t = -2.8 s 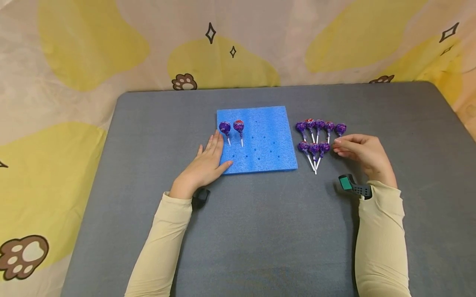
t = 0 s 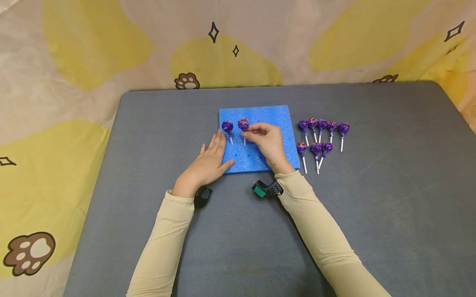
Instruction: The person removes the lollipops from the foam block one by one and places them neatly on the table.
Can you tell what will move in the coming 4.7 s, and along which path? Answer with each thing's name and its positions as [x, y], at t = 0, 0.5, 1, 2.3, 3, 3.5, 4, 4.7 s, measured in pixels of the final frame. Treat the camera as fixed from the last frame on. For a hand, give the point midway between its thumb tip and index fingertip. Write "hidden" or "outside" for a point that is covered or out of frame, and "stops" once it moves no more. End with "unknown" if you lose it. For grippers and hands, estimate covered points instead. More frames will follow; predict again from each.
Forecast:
purple lollipop with red top: [243, 128] [249, 126] [261, 136] [339, 145] [338, 153] stops
right hand: [241, 132] [246, 131] [258, 142] [333, 150] [335, 156] [334, 156] [334, 158] [342, 156]

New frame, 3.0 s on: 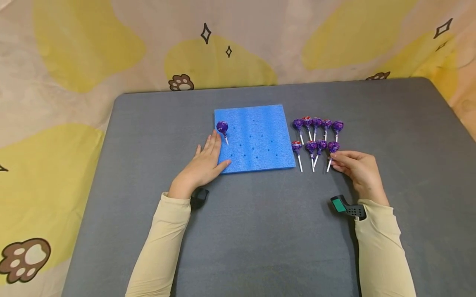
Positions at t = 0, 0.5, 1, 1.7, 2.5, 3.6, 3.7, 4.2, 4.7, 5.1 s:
right hand: [329, 154] [329, 154] [329, 156] [336, 154] [301, 142] [231, 133] [228, 132] stops

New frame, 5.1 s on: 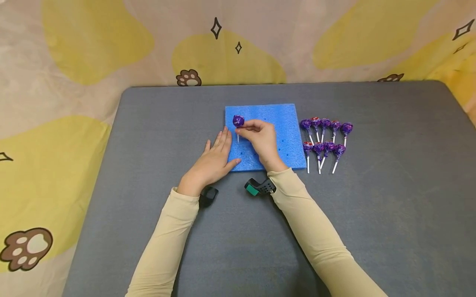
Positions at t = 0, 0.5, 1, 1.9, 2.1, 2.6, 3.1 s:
purple lollipop: [239, 125] [244, 122] [246, 122] [276, 108] [287, 105] [326, 103] hidden
right hand: [235, 127] [240, 126] [242, 126] [273, 114] [284, 111] [321, 109] unknown

